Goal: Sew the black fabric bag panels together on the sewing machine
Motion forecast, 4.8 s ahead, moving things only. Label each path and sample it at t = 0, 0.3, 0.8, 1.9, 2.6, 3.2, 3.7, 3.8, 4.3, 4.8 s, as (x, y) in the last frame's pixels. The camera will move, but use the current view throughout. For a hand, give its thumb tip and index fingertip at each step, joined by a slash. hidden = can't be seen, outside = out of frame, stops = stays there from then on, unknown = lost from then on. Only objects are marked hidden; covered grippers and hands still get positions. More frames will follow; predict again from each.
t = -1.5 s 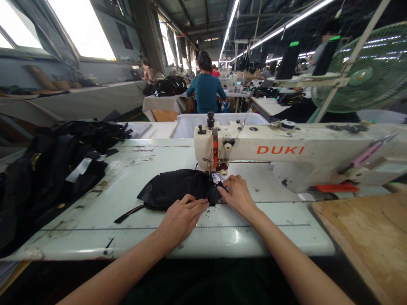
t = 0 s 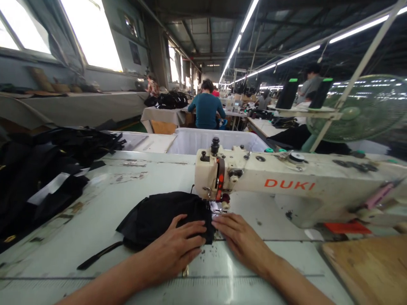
black fabric bag with gold zipper: (165, 215) (166, 215) (163, 213) (167, 204) stops
left hand: (198, 249)/(208, 247) (201, 249)/(208, 247) (199, 249)/(207, 248) (198, 237)/(207, 232) (199, 238)/(207, 231) (198, 236)/(205, 237) (198, 238)/(206, 225) (198, 237)/(208, 225) (198, 226)/(206, 224) (200, 227)/(207, 216)
right hand: (228, 234)/(210, 224) (227, 235)/(212, 225) (224, 235)/(207, 224) (214, 224)/(205, 218) (215, 228)/(206, 222) (218, 222)/(207, 213) (216, 227)/(207, 218) (216, 228)/(206, 220) (218, 228)/(205, 220) (219, 232)/(206, 217)

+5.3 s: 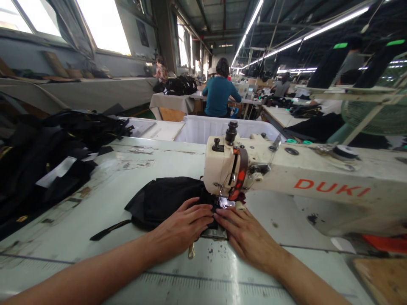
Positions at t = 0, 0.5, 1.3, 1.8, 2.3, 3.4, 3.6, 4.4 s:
black fabric bag with gold zipper: (170, 198) (171, 198) (168, 198) (170, 194) (172, 195) (172, 189) stops
left hand: (207, 227)/(217, 222) (209, 228)/(215, 229) (208, 224)/(213, 228) (208, 220)/(212, 223) (211, 224)/(216, 222) (211, 214)/(216, 215) (212, 212)/(217, 214) (213, 208)/(215, 211)
right hand: (230, 234)/(213, 217) (230, 235)/(214, 220) (229, 233)/(211, 219) (228, 227)/(214, 213) (230, 229)/(218, 223) (226, 228)/(216, 216) (227, 228)/(217, 217) (228, 225)/(217, 210)

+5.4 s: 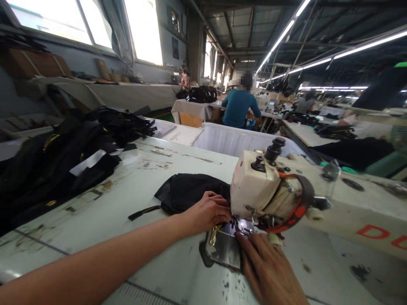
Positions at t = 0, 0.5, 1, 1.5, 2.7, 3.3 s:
black fabric bag with gold zipper: (192, 191) (199, 195) (133, 290) hidden hidden hidden
left hand: (230, 222)/(231, 225) (207, 219)/(216, 201) outside unknown
right hand: (247, 254)/(237, 233) (249, 254)/(237, 241) outside/(221, 302) unknown

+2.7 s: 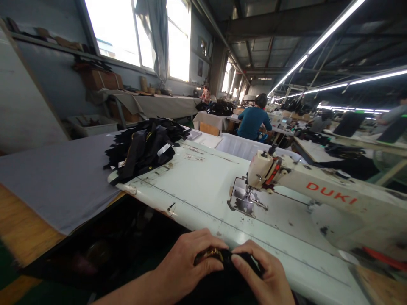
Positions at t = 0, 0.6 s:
black fabric bag with gold zipper: (219, 281) (219, 290)
left hand: (224, 266)/(228, 250) (219, 268)/(219, 268)
right hand: (235, 257)/(232, 259) (227, 266)/(227, 268)

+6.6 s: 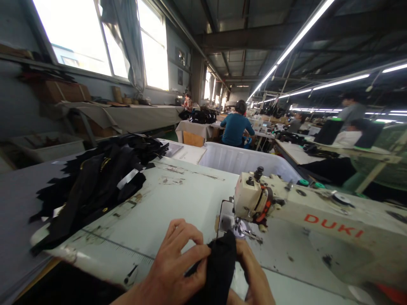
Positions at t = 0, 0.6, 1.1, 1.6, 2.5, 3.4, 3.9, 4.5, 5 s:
black fabric bag with gold zipper: (218, 273) (212, 268) (208, 272) (215, 300) outside outside outside outside outside
left hand: (199, 248)/(211, 256) (200, 257)/(207, 255) (208, 245)/(211, 256) unknown

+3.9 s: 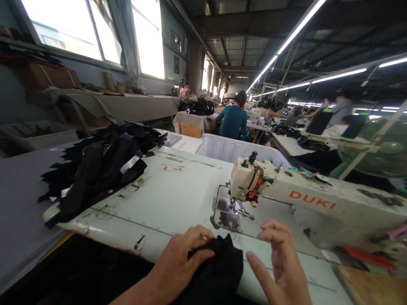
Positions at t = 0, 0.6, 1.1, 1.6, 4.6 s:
black fabric bag with gold zipper: (216, 274) (211, 287) (198, 288) (194, 206) (202, 230)
left hand: (213, 249)/(214, 245) (215, 275)/(208, 275) (209, 240)/(218, 242) (210, 237)/(211, 241) (220, 207)/(223, 213)

